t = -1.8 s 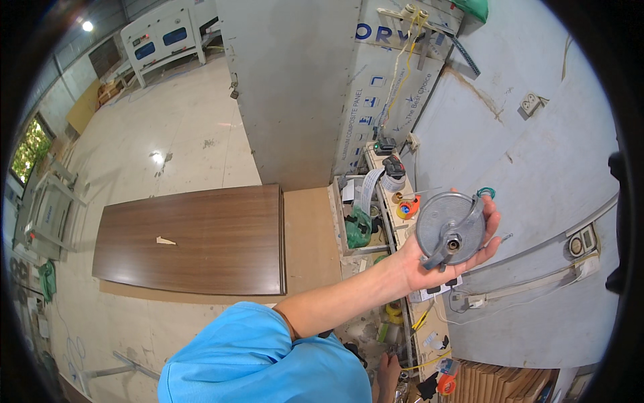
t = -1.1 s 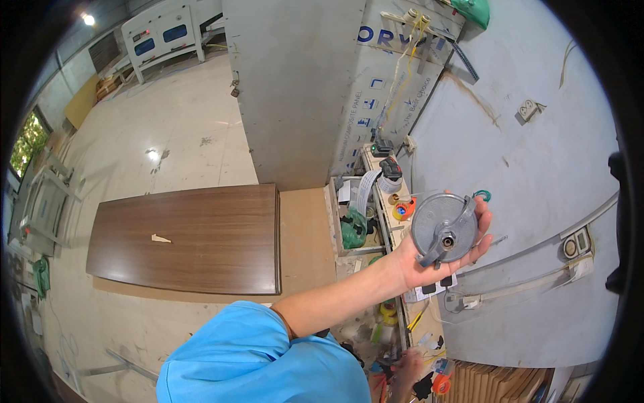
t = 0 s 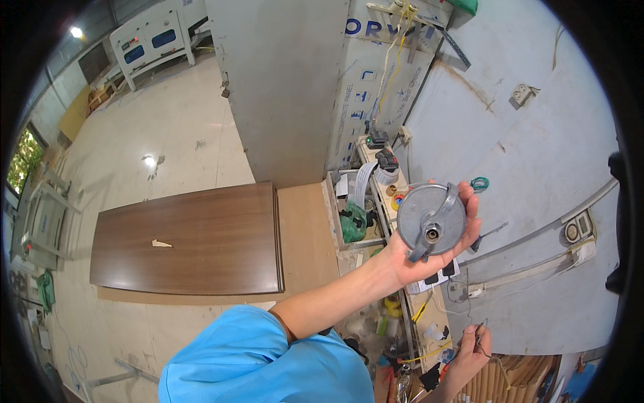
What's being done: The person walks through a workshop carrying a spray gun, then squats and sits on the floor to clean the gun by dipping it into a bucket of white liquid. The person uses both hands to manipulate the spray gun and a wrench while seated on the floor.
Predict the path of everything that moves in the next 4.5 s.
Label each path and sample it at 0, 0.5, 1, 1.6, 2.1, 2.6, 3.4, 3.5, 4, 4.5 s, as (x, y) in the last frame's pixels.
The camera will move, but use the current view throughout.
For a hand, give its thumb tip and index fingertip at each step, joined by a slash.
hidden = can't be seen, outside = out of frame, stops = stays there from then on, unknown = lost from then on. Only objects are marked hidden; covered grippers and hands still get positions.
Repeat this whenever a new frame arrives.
metal spray gun cup lid with siphon tube: (432, 220) (369, 231) (349, 285) (393, 330) (398, 331) (401, 336) (374, 321) (378, 311) (409, 313) (401, 317)
bundle of thin wires: (479, 339) (460, 348) (409, 358) (411, 348) (414, 346) (426, 355) (459, 372) (462, 375) (426, 328) (413, 334)
left hand: (432, 185)/(457, 181) (371, 216)/(390, 213) (355, 269)/(365, 278) (418, 324)/(418, 325) (420, 329)/(413, 332) (423, 334)/(419, 337) (396, 310)/(395, 325) (399, 300)/(400, 316) (434, 297)/(435, 305) (422, 302)/(420, 315)
right hand: (470, 328)/(466, 336) (455, 339)/(453, 337) (405, 354)/(399, 360) (423, 333)/(407, 333) (436, 337)/(425, 335) (459, 348)/(444, 352) (470, 373)/(450, 372) (473, 372)/(455, 369) (419, 341)/(417, 340) (409, 344)/(406, 345)

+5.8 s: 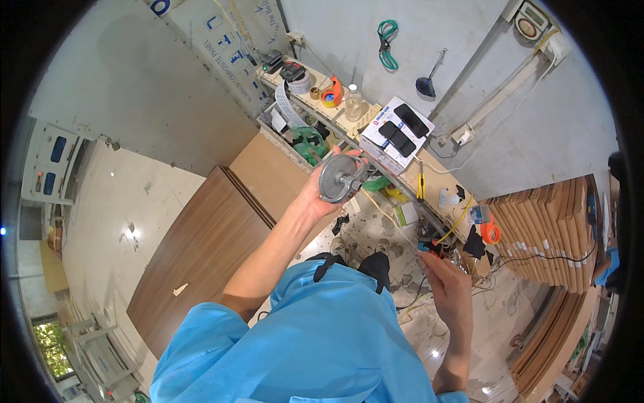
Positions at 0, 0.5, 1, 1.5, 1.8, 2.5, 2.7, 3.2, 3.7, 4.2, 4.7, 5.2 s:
metal spray gun cup lid with siphon tube: (341, 178) (344, 185) (363, 207) (367, 214) (368, 213) (374, 220) (375, 220) (382, 247) (383, 239) (390, 246) (396, 257) (387, 254)
bundle of thin wires: (404, 236) (405, 243) (401, 255) (393, 264) (393, 263) (393, 265) (394, 265) (393, 282) (392, 282) (399, 280) hidden hidden
left hand: (332, 144)/(355, 153) (337, 148)/(360, 159) (368, 169)/(387, 185) (387, 190)/(396, 193) (386, 186)/(396, 193) (396, 195)/(407, 205) (397, 196)/(409, 206) (407, 232)/(413, 241) (408, 218)/(414, 227) (413, 224)/(419, 232) (416, 249)/(421, 247) (403, 251)/(411, 244)
right hand: (430, 271)/(426, 256) (431, 274)/(426, 259) (412, 273)/(407, 263) (398, 278)/(387, 276) (397, 277)/(387, 274) (398, 277)/(391, 274) (397, 277)/(388, 276) (389, 279)/(381, 280) (394, 278)/(387, 288) (400, 272)/(393, 283) (401, 258)/(401, 254) (390, 236)/(393, 222)

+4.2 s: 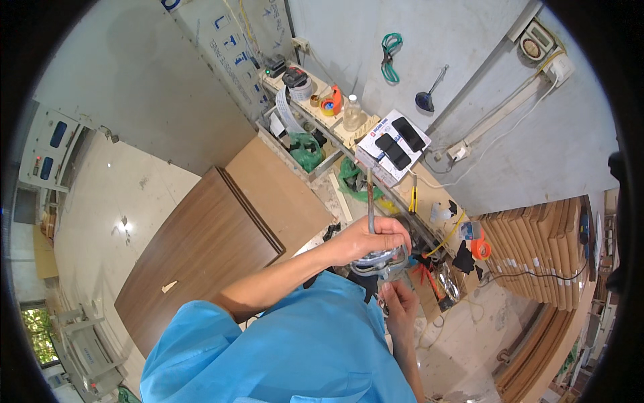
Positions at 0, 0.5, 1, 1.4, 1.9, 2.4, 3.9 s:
metal spray gun cup lid with siphon tube: (377, 259) (383, 270) (375, 266) (373, 261) (355, 222) (358, 231) (362, 214)
bundle of thin wires: (385, 292) hidden hidden hidden (393, 279) (419, 286) (422, 244)
left hand: (402, 239)/(407, 246) (403, 264)/(408, 262) (391, 264)/(399, 258) (390, 253)/(394, 246) (369, 191)/(379, 206) (374, 209)/(380, 210) (364, 192)/(374, 196)
right hand: (387, 284)/(379, 295) (389, 270)/(389, 267) (379, 248)/(383, 234) (381, 248)/(383, 239) (377, 277)/(380, 278) (403, 283)/(404, 289) (402, 242)/(410, 254)

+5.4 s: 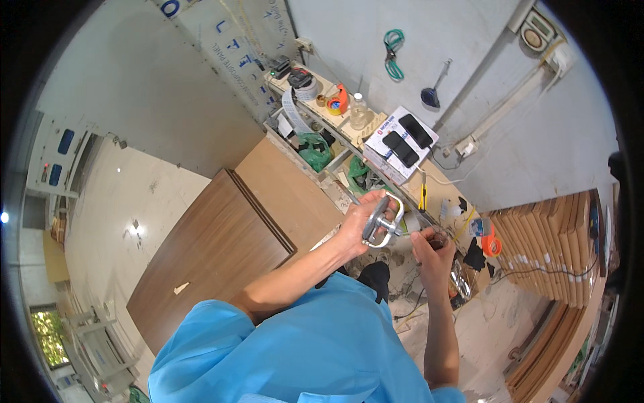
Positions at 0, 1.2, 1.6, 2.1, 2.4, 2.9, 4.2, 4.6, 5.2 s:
metal spray gun cup lid with siphon tube: (378, 219) (378, 208) (362, 204) (287, 196) (328, 234) (412, 235) (553, 380) (561, 381) (578, 367)
bundle of thin wires: (435, 240) (420, 240) (429, 255) (473, 261) (448, 221) (436, 206) (438, 191) stops
left hand: (383, 192)/(388, 197) (387, 188)/(390, 186) (366, 181)/(375, 184) (287, 183)/(294, 184) (326, 215)/(335, 220) (420, 218)/(419, 221) (559, 377)/(565, 377) (566, 378)/(571, 378) (581, 367)/(586, 364)
right hand: (415, 234)/(417, 245) (402, 235)/(405, 246) (407, 256)/(413, 265) (467, 266)/(463, 266) (443, 221)/(438, 221) (437, 216)/(434, 218) (461, 360)/(460, 357) (457, 373)/(456, 371) (434, 377)/(431, 377)

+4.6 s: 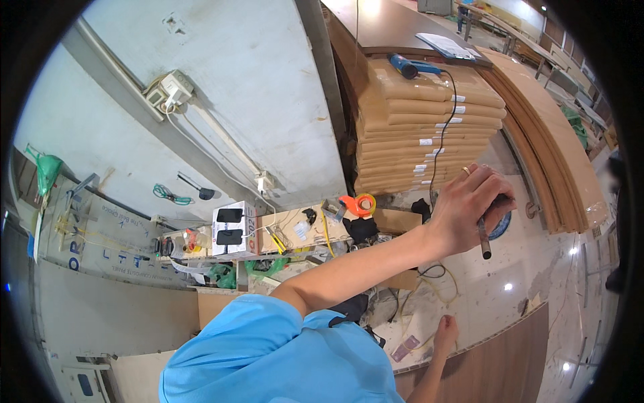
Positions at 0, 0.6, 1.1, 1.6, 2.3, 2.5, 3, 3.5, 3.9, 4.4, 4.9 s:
metal spray gun cup lid with siphon tube: (496, 223) (513, 165) (518, 139) (503, 55) outside outside outside outside (474, 158) (507, 203) (551, 190)
left hand: (506, 205)/(507, 197) (522, 154)/(520, 142) (526, 130)/(523, 118) (518, 50)/(497, 32) outside outside outside (511, 1)/outside (471, 125)/(482, 144) (511, 191)/(521, 197) (547, 183)/(551, 191)
right hand: (444, 318)/(445, 317) (441, 338)/(441, 339) (444, 333)/(444, 334) (453, 268)/(453, 268) (448, 256)/(449, 257) (448, 255)/(447, 255) (451, 263)/(452, 264) (449, 267)/(450, 268) (453, 264)/(450, 268) (529, 226)/(527, 220) (559, 193)/(560, 198)

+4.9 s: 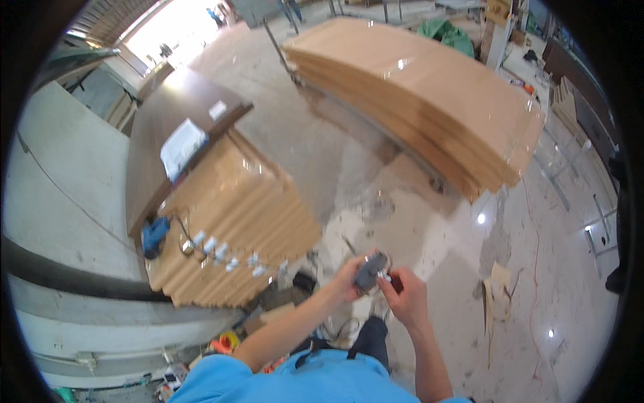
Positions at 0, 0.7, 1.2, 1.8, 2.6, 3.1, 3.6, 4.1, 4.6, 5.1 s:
metal spray gun cup lid with siphon tube: (371, 271) (352, 103) (310, 45) (252, 49) (224, 39) (226, 32) (224, 27) (223, 25) stops
left hand: (369, 251)/(383, 258) (347, 102)/(358, 100) (306, 43)/(310, 44) (248, 48)/(252, 50) (215, 45)/(217, 46) (219, 38)/(221, 37) (218, 31)/(219, 31) (219, 27)/(220, 28) (218, 23)/(219, 24) (214, 26)/(214, 26)
right hand: (380, 282)/(391, 281) (359, 101)/(361, 96) (318, 41)/(319, 46) (255, 42)/(257, 47) (227, 35)/(228, 37) (228, 29)/(228, 29) (226, 26)/(226, 27) (225, 25)/(225, 26) (223, 22)/(222, 23) (220, 22)/(220, 23)

